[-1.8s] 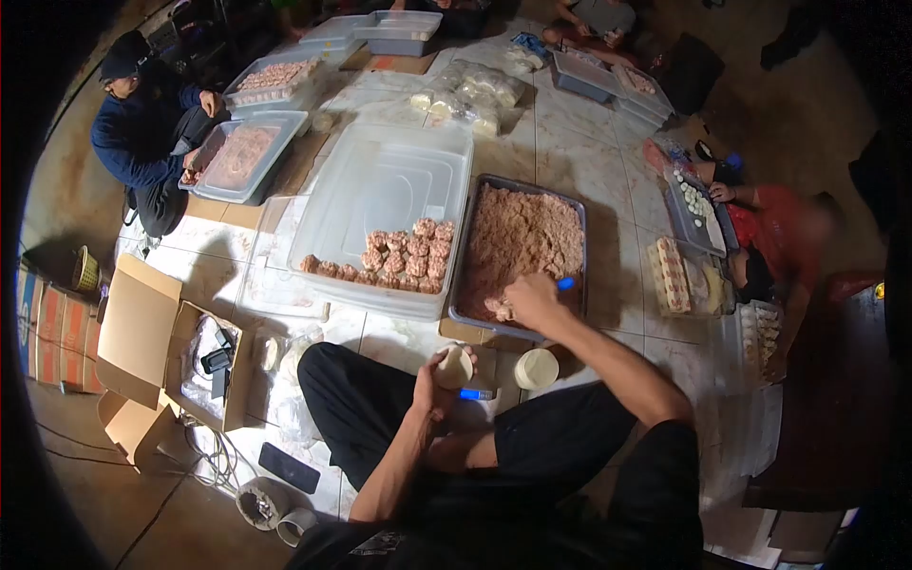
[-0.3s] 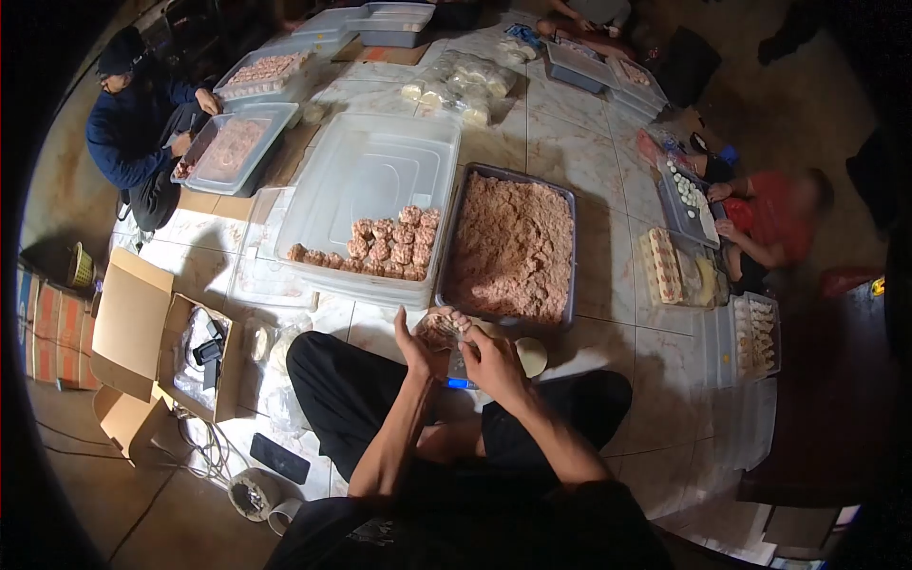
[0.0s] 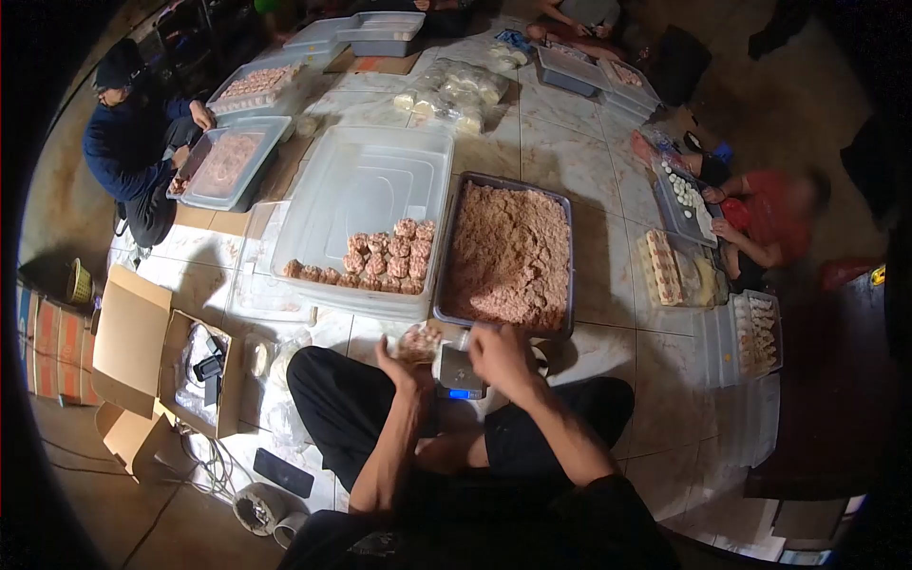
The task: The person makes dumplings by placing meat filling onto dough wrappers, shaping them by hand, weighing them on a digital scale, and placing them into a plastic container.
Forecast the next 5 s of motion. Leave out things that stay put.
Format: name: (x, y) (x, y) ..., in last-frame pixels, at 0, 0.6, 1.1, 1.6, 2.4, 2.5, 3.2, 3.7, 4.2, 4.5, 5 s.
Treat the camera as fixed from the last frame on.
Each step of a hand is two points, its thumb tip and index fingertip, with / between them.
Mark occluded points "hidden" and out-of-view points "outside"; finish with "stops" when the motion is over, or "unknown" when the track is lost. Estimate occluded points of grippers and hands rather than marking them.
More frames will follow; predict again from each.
blue-handled metal fork: (482, 346) (486, 306) (474, 350) (488, 325) (506, 359) (504, 363) (497, 372) (505, 363) (496, 352) (487, 362) (522, 306)
dumpling wrapper with meat filling: (419, 343) (424, 345) (436, 343) (456, 354) (450, 338) (444, 327) (451, 354) (447, 340) (457, 336) stops
left hand: (382, 337)/(415, 325) (397, 332)/(425, 325) (396, 321)/(443, 320) (468, 353)/(470, 343) (488, 350)/(461, 329) (488, 347)/(457, 316) (491, 358)/(465, 347) (482, 349)/(461, 340) (470, 346)/(454, 332) (473, 349)/(462, 339) (476, 345)/(462, 335)
right hand: (470, 341)/(473, 337) (464, 304)/(469, 303) (463, 355)/(470, 352) (475, 326)/(485, 336) (497, 360)/(495, 352) (497, 364)/(500, 362) (498, 377)/(496, 372) (494, 367)/(496, 369) (494, 354)/(505, 363) (485, 366)/(496, 369) (521, 304)/(524, 302)

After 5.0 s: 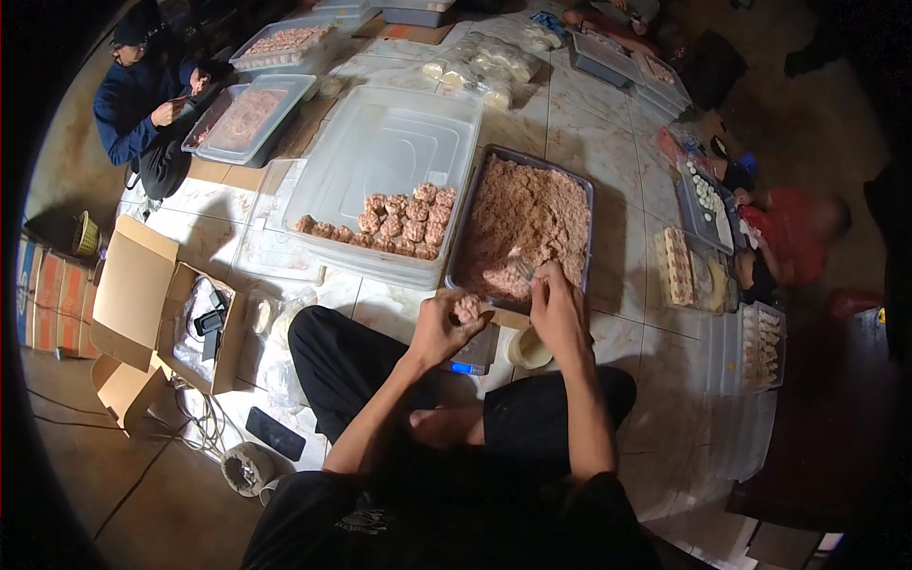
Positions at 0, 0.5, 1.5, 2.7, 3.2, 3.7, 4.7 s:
blue-handled metal fork: (537, 284) (501, 333) (530, 312) (554, 350) (556, 278) (513, 271) (497, 312)
dumpling wrapper with meat filling: (466, 309) (465, 321) (440, 304) (470, 344) stops
dumpling wrapper with meat filling: hidden hidden hidden (526, 347) (457, 315) (435, 330) (456, 292)
left hand: (487, 318)/(473, 307) (467, 324)/(467, 306) (466, 305)/(455, 308) (483, 349)/(467, 324) (447, 295)/(459, 298) (429, 317)/(452, 311) (479, 290)/(478, 284)
right hand: (536, 282)/(540, 280) (499, 329)/(509, 332) (533, 309)/(541, 313) (545, 353)/(549, 354) (527, 271)/(532, 276) (498, 268)/(502, 271) (482, 309)/(488, 305)

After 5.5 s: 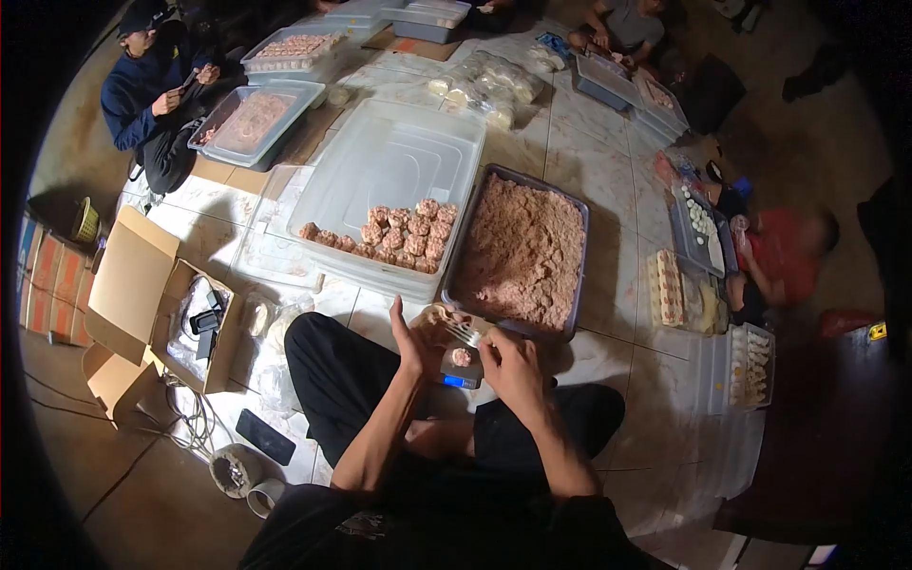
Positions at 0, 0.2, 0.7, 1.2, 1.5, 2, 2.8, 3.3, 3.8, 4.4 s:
blue-handled metal fork: (483, 346) (487, 345) (515, 309) (501, 360) (531, 360) (522, 368) (524, 357) (541, 346) (517, 365) (546, 310)
dumpling wrapper with meat filling: (437, 326) (441, 329) (472, 339) (466, 333) (455, 330) (464, 327) (472, 327) (466, 324) (471, 340) (466, 334)
left hand: (400, 296)/(456, 303) (400, 295)/(457, 306) (420, 290)/(476, 307) (483, 345)/(476, 328) (478, 338)/(465, 320) (499, 354)/(479, 320) (498, 357)/(479, 339) (493, 342)/(473, 326) (475, 348)/(472, 331) (491, 342)/(477, 329)
right hand: (481, 342)/(489, 343) (489, 340)/(496, 338) (488, 324)/(491, 331) (497, 351)/(491, 353) (517, 358)/(517, 356) (517, 373)/(516, 366) (521, 365)/(517, 355) (542, 354)/(545, 358) (521, 360)/(527, 378) (546, 309)/(549, 309)

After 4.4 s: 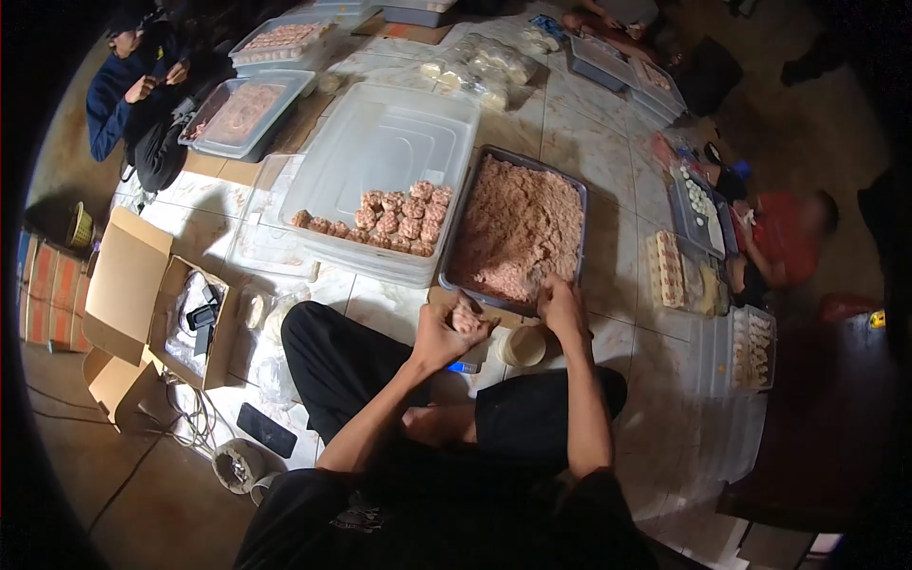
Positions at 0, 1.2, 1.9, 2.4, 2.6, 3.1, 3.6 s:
blue-handled metal fork: (546, 292) (541, 333) (511, 335) (502, 324) (562, 308) (545, 310) (545, 310)
dumpling wrapper with meat filling: hidden hidden hidden hidden (460, 340) (459, 340) (421, 210)
dumpling wrapper with meat filling: (465, 318) (470, 308) (472, 315) (468, 311) (428, 299) (399, 313) hidden
left hand: (490, 325)/(475, 313) (493, 316)/(483, 307) (493, 326)/(486, 319) (491, 316)/(473, 320) (451, 299)/(440, 299) (426, 310)/(415, 317) (470, 351)/(466, 325)
right hand: (545, 291)/(548, 290) (540, 322)/(544, 320) (513, 330)/(522, 332) (502, 326)/(512, 326) (548, 311)/(552, 303) (456, 362)/(453, 330) (447, 220)/(442, 203)

